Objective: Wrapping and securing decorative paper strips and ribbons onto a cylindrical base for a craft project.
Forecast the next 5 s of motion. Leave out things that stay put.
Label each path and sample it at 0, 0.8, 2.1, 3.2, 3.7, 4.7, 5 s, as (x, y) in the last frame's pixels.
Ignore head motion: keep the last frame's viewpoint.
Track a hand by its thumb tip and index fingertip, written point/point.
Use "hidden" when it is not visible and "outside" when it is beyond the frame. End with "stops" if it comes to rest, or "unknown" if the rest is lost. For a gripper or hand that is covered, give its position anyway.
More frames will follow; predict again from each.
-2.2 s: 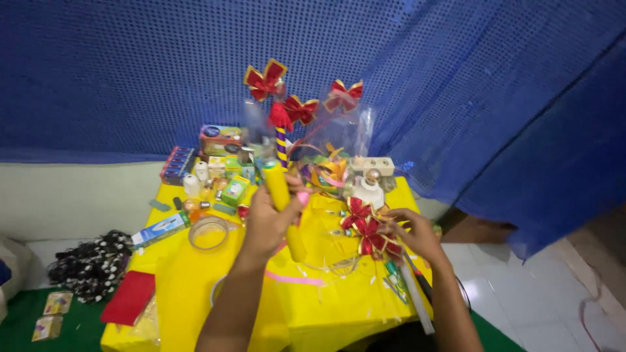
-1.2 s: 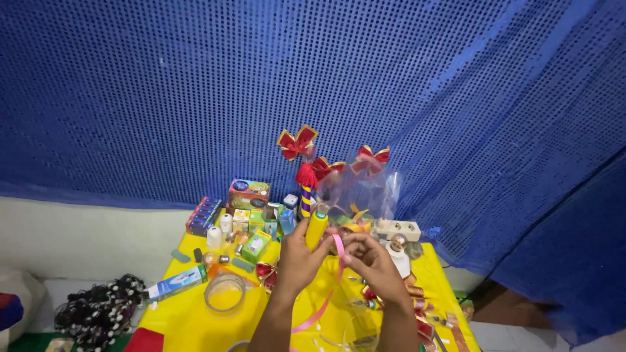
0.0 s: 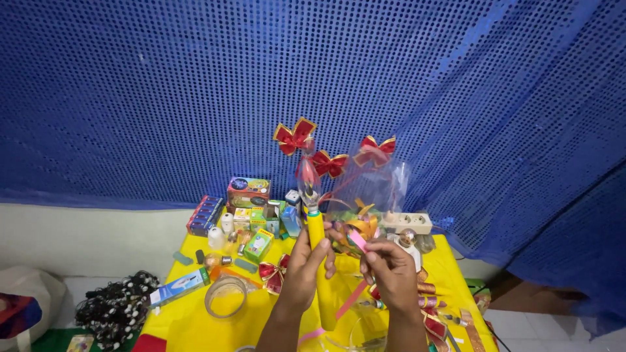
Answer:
yellow paper-wrapped tube: (321, 271) (321, 269) (330, 247) (361, 251) (340, 258) (348, 263) (340, 255)
clear candle bulb with green socket: (309, 183) (289, 190) (241, 221) (296, 240) (353, 237) (446, 257) (466, 252)
long pink ribbon: (350, 300) (348, 305) (349, 307) (351, 317) (355, 304) (375, 298) (396, 302)
left hand: (326, 244)/(329, 224) (315, 242)/(321, 230) (292, 243)/(294, 210) (337, 261)/(341, 233) (346, 264)/(346, 241) (355, 274)/(357, 250) (344, 265)/(347, 243)
right hand: (369, 256)/(367, 249) (357, 262)/(361, 237) (370, 269)/(371, 233) (360, 275)/(358, 266) (373, 277)/(396, 243) (422, 263)/(457, 238) (446, 255)/(472, 233)

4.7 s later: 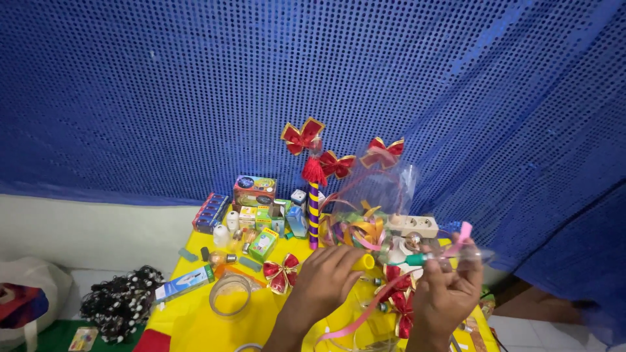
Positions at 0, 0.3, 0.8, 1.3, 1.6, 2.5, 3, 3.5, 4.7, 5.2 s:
yellow paper-wrapped tube: (352, 262) (345, 253) (360, 245) (397, 268) (394, 270) (348, 262) (355, 269) (349, 269) (350, 270) (352, 275)
clear candle bulb with green socket: (452, 259) (473, 255) (411, 228) (432, 231) (429, 236) (454, 268) (428, 266) (402, 262) (396, 262) (396, 262)
long pink ribbon: (379, 298) (400, 302) (379, 304) (427, 226) (427, 228) (376, 311) (375, 312) (367, 317) (369, 314) (354, 323)
left hand: (360, 274)/(362, 249) (349, 264)/(352, 242) (357, 287)/(351, 278) (372, 323)/(386, 316) (381, 309)/(373, 303) (344, 274)/(348, 253) (353, 281)/(355, 263) (354, 280)/(354, 260) (359, 282)/(356, 259) (363, 283)/(359, 262)
right hand: (428, 264)/(464, 240) (453, 257)/(480, 235) (415, 237)/(404, 214) (431, 242)/(433, 217) (420, 250)/(432, 221) (426, 280)/(460, 246) (405, 275)/(443, 247) (384, 274)/(424, 253) (396, 270)/(394, 248) (423, 281)/(419, 242)

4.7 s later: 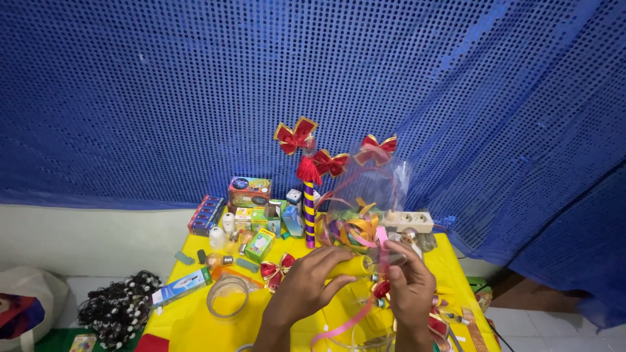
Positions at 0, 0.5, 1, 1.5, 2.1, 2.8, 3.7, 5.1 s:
yellow paper-wrapped tube: (344, 268) (346, 273) (338, 279) (337, 277) (342, 265) stops
clear candle bulb with green socket: (389, 259) (390, 259) (339, 205) (344, 210) (364, 228) stops
long pink ribbon: (364, 311) (349, 321) (371, 313) (373, 313) (370, 315) (368, 318) (361, 313) (366, 312)
left hand: (353, 279)/(350, 257) (357, 281)/(353, 260) (333, 250)/(341, 232) (341, 255)/(342, 232) (355, 268)/(354, 240) (358, 270)/(354, 242) (356, 268)/(351, 238) (356, 273)/(354, 236)
right hand: (390, 267)/(388, 245) (417, 277)/(412, 239) (401, 268)/(405, 266) (384, 272)/(394, 257) (367, 272)/(369, 265) (364, 266)/(367, 261) (366, 265)/(370, 261) (363, 261)/(368, 257)

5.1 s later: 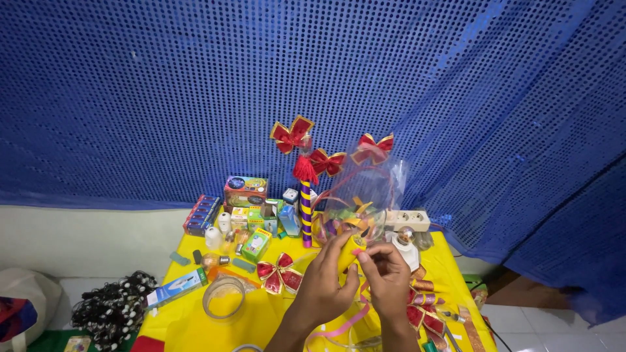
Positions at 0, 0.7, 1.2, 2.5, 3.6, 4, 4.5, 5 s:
yellow paper-wrapped tube: (344, 262) (342, 263) (331, 263) (322, 279) (318, 279) (322, 283) (320, 280) (309, 278)
clear candle bulb with green socket: (365, 227) (360, 229) (342, 219) (330, 229) (296, 219) (322, 223) (306, 222) (280, 218)
left hand: (354, 270)/(352, 233) (353, 264)/(349, 239) (355, 273)/(340, 235) (347, 274)/(345, 247) (336, 261)/(326, 242) (347, 270)/(341, 248) (341, 265)/(331, 246) (322, 254)/(312, 242)
right hand: (361, 258)/(366, 254) (357, 261)/(362, 257) (363, 265)/(370, 254) (360, 281)/(362, 286) (358, 274)/(361, 280) (358, 276)/(361, 282) (355, 276)/(360, 280) (364, 267)/(379, 270)

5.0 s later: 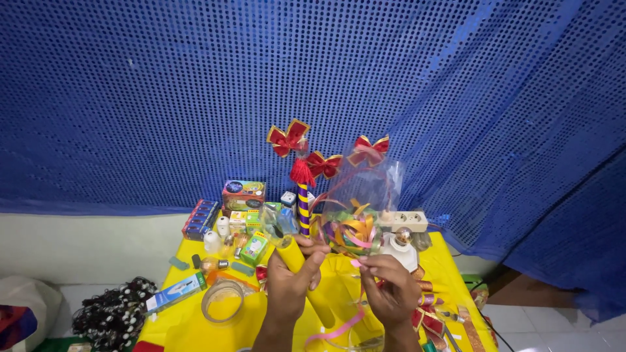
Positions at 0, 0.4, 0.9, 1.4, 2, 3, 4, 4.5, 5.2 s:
yellow paper-wrapped tube: (306, 281) (313, 283) (322, 280) (320, 276) (317, 279) (320, 286) (333, 269) (345, 264) (344, 267)
clear candle bulb with green socket: (276, 221) (297, 225) (314, 239) (316, 233) (316, 234) (312, 222) (341, 221) (357, 233) (356, 236)
left hand: (318, 257)/(309, 245) (329, 265)/(321, 249) (347, 269)/(337, 256) (347, 266)/(339, 250) (344, 264)/(335, 250) (345, 265)/(336, 250) (334, 255)/(344, 241) (342, 266)/(353, 249) (349, 266)/(349, 245)
right hand: (361, 268)/(375, 271) (361, 260)/(354, 254) (351, 269)/(350, 258) (359, 264)/(355, 258) (431, 249)/(434, 246) (355, 267)/(353, 249) (362, 274)/(361, 272) (356, 270)/(356, 269) (355, 271)/(356, 270)

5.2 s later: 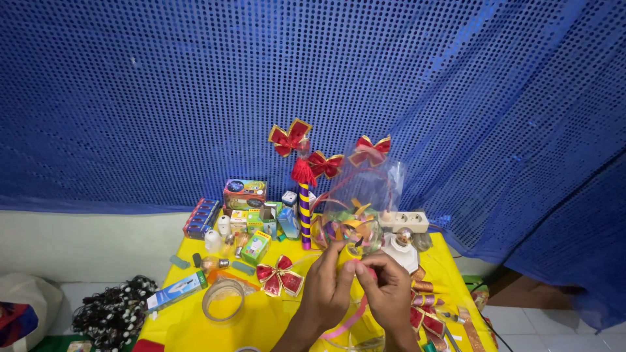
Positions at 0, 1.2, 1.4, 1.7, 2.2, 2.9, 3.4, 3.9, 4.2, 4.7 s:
yellow paper-wrapped tube: (345, 266) outside outside outside outside outside (313, 342) (230, 339) outside outside
clear candle bulb with green socket: (358, 235) (267, 283) (239, 298) (198, 306) (191, 311) (267, 292) (322, 298) (278, 294) (271, 300) (245, 293)
long pink ribbon: (360, 311) (351, 347) outside outside (286, 326) (360, 347) (428, 302) outside outside outside
left hand: (351, 265)/(350, 244) (263, 331)/(286, 303) (237, 351)/(260, 319) outside/(229, 324) outside/(227, 318) outside/(283, 329) outside/(313, 320) (254, 338)/(255, 302) (233, 339)/(246, 308) (206, 331)/(219, 307)
right hand: (357, 270)/(357, 269) (348, 279)/(348, 278) (335, 285)/(336, 283) (340, 279)/(335, 277) (382, 215)/(374, 214) (457, 254)/(446, 252) outside (512, 339)/(508, 346) outside outside

